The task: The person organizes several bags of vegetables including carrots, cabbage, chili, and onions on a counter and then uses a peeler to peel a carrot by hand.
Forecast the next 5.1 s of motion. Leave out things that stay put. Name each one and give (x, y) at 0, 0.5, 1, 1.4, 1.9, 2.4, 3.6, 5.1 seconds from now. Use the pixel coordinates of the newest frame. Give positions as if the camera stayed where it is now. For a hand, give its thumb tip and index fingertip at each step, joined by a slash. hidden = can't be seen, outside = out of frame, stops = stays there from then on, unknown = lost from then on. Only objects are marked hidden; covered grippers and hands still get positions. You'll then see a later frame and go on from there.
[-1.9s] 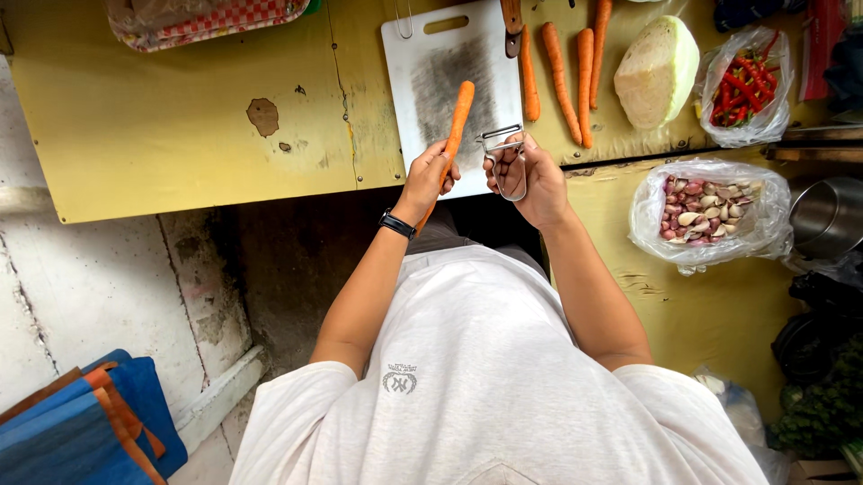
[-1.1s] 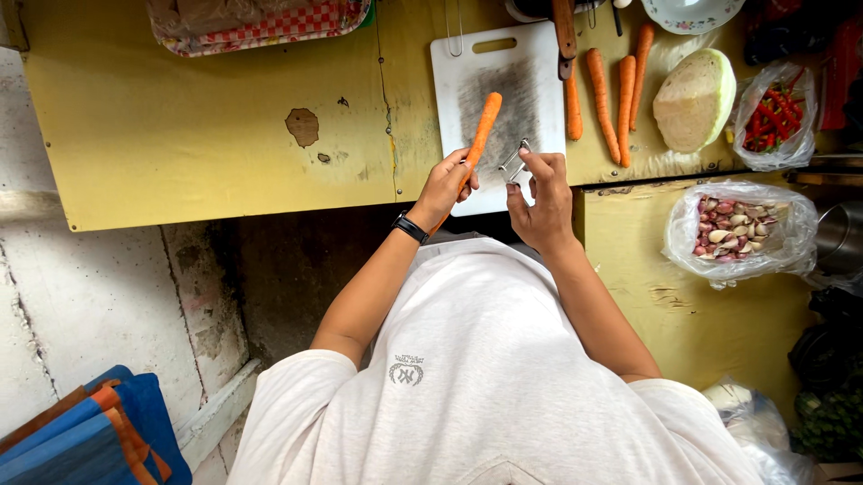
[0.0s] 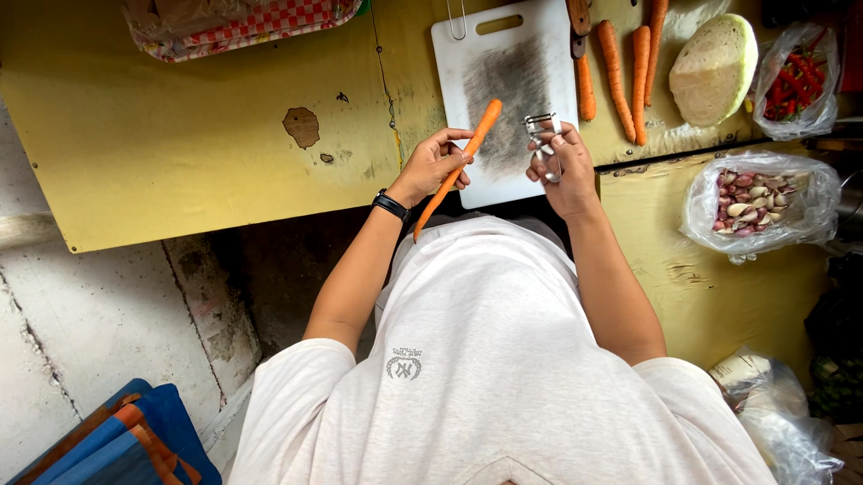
long orange carrot: (457, 164) (460, 99) (456, 97) (452, 83) (457, 82) (460, 80) (444, 79) (463, 94)
metal Y-shaped peeler: (545, 140) (500, 126) (484, 121) (473, 117) (475, 124) (480, 137) (504, 172) (533, 127)
left hand: (469, 152)/(474, 136) (446, 125)/(481, 118) (452, 105)/(470, 91) (447, 97)/(471, 86) (449, 92)/(471, 84) (451, 80)/(478, 73) (429, 69)/(451, 55) (460, 86)/(476, 90)
right hand: (555, 138)/(545, 128) (502, 133)/(498, 123) (481, 140)/(481, 116) (467, 137)/(469, 112) (470, 141)/(471, 120) (475, 154)/(477, 133) (504, 189)/(504, 170) (532, 129)/(531, 124)

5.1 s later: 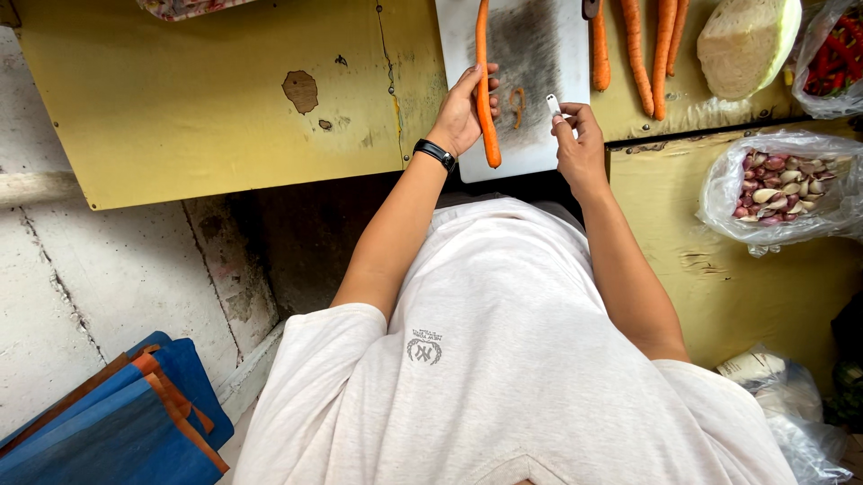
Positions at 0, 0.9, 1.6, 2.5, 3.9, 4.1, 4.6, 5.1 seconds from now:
long orange carrot: (481, 74) (491, 62) (470, 57) (474, 63) (475, 62) (488, 66) (491, 59) (478, 57)
metal Y-shaped peeler: (557, 113) (502, 101) (500, 127) (504, 131) (525, 112) (506, 97) (500, 99) (501, 124)
left hand: (478, 65)/(496, 69) (480, 66)/(501, 61) (454, 29)/(476, 22) (460, 45)/(486, 38) (463, 48)/(489, 46) (475, 55)/(501, 52) (479, 46)/(508, 43) (464, 35)/(494, 25)
right hand: (556, 116)/(555, 109) (498, 117)/(502, 92) (496, 147)/(497, 120) (501, 150)/(502, 126) (522, 114)/(523, 104) (505, 116)/(505, 93) (493, 114)/(498, 92) (497, 140)/(501, 118)

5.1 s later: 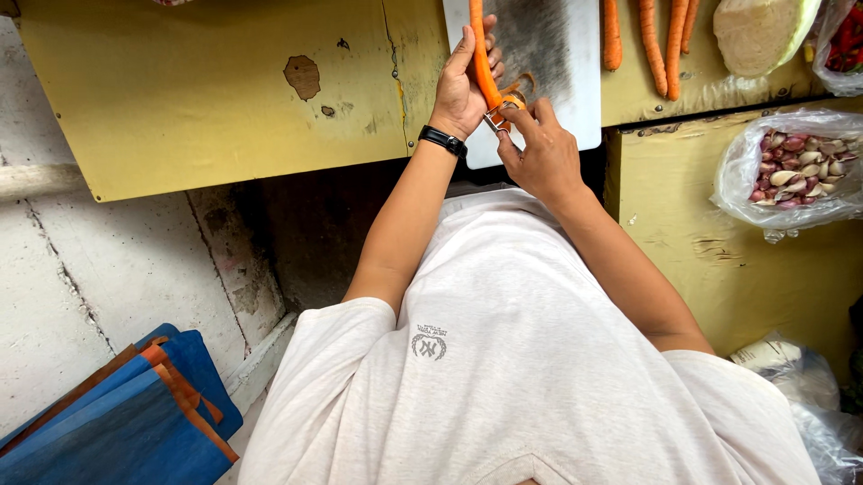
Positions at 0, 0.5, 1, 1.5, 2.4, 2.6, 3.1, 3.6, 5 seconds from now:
long orange carrot: (480, 51) (468, 47) (455, 47) (476, 58) (495, 43) (491, 45) (490, 45) (470, 44) (491, 55)
metal Y-shaped peeler: (504, 120) (512, 125) (528, 109) (529, 102) (506, 84) (503, 86) (500, 99) (498, 125) (505, 83)
left hand: (465, 30)/(495, 18) (453, 39)/(481, 28) (434, 30)/(462, 16) (455, 35)/(489, 30) (478, 47)/(503, 45) (476, 43)/(501, 40) (474, 41)/(502, 39) (451, 21)/(479, 15) (483, 41)/(501, 32)
right hand: (501, 137)/(505, 113) (509, 145)/(510, 127) (534, 118)/(530, 116) (527, 106)/(527, 96) (497, 102)/(506, 77) (496, 105)/(504, 80) (495, 119)/(501, 95) (495, 144)/(497, 122) (499, 102)/(505, 69)

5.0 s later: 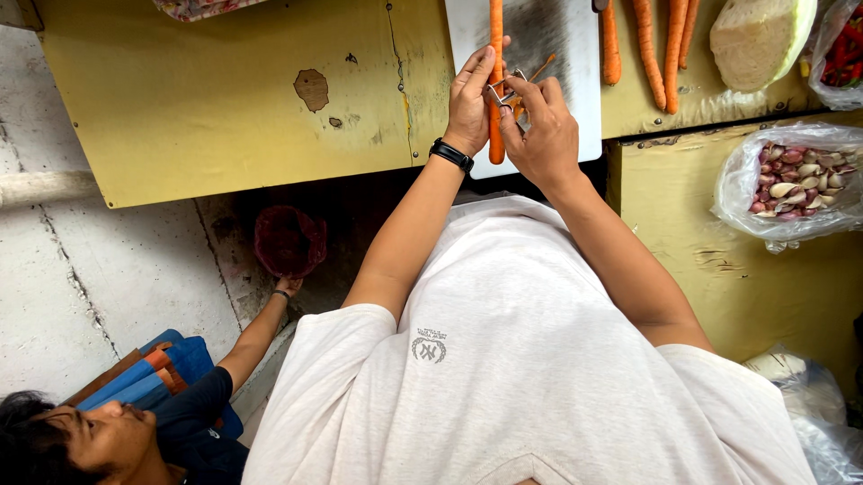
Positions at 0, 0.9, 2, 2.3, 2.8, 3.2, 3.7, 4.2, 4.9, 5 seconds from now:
long orange carrot: (496, 65) (501, 64) (473, 54) (451, 44) (473, 51) (480, 54) (486, 53) (473, 46) (486, 59) (486, 59)
metal Y-shaped peeler: (510, 93) (511, 90) (499, 131) (511, 149) (527, 113) (495, 86) (498, 76) (492, 110) (498, 76) (496, 85)
left hand: (488, 51)/(506, 42) (495, 54)/(510, 45) (454, 26)/(476, 15) (425, 16)/(446, 1) (462, 33)/(478, 25) (472, 41)/(483, 34) (479, 47)/(484, 46) (469, 30)/(473, 30) (477, 42)/(487, 39) (480, 42)/(489, 41)
right hand: (504, 111)/(510, 79) (503, 107)/(509, 83) (498, 147)/(499, 125) (507, 162)/(509, 144) (522, 116)/(522, 101) (491, 109)/(492, 78) (492, 98)/(495, 70) (488, 130)/(490, 106) (494, 99)/(494, 74) (492, 104)/(494, 78)

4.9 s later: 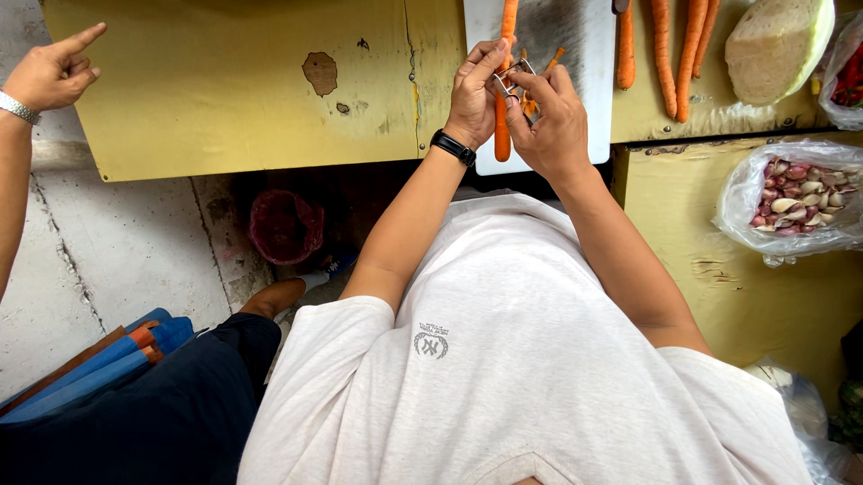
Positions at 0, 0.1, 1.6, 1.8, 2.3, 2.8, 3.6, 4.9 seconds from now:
long orange carrot: (503, 65) (503, 65) (490, 47) (493, 51) (505, 46) (509, 45) (511, 49) (497, 45)
metal Y-shaped peeler: (515, 81) (513, 89) (549, 121) (555, 106) (515, 75) (518, 73) (522, 69) (521, 113)
left hand: (496, 47)/(506, 45) (499, 48)/(507, 47) (483, 37)/(500, 26) (488, 44)/(506, 38) (496, 45)/(515, 40) (501, 43)/(518, 39) (501, 41)/(519, 37) (483, 20)/(503, 18)
right hand: (510, 103)/(512, 78) (507, 107)/(511, 82) (556, 124)/(550, 123) (558, 108)/(554, 106) (512, 99)/(519, 64) (512, 93)/(521, 68) (514, 91)/(521, 66) (512, 132)/(517, 111)

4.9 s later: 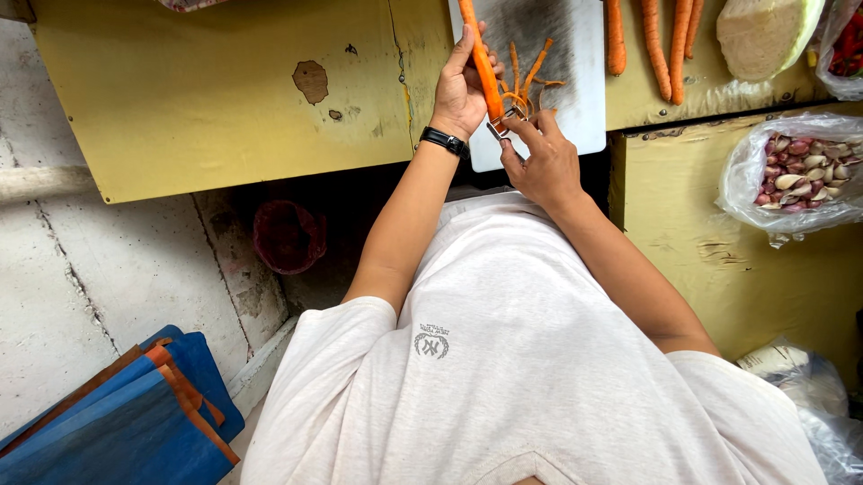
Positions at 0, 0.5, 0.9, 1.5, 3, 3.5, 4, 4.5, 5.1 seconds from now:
long orange carrot: (480, 54) (480, 52) (480, 39) (485, 47) (500, 42) (502, 13) outside outside outside
metal Y-shaped peeler: (510, 124) (525, 145) (527, 141) (526, 154) (539, 146) (544, 120) (524, 57) (520, 66) (514, 120)
left hand: (463, 31)/(484, 25) (461, 21)/(484, 17) (466, 22)/(489, 20) (471, 37)/(493, 36) (491, 60)/(510, 43) (493, 32)/(509, 7) (499, 32)/(511, 5) (497, 38)/(508, 16) (482, 12)/outside
right hand: (503, 143)/(506, 122) (521, 159)/(521, 138) (521, 158)/(523, 137) (525, 171)/(526, 149) (535, 166)/(532, 144) (541, 124)/(542, 108) (519, 78)/(522, 44) (513, 90)/(517, 60) (508, 140)/(511, 113)

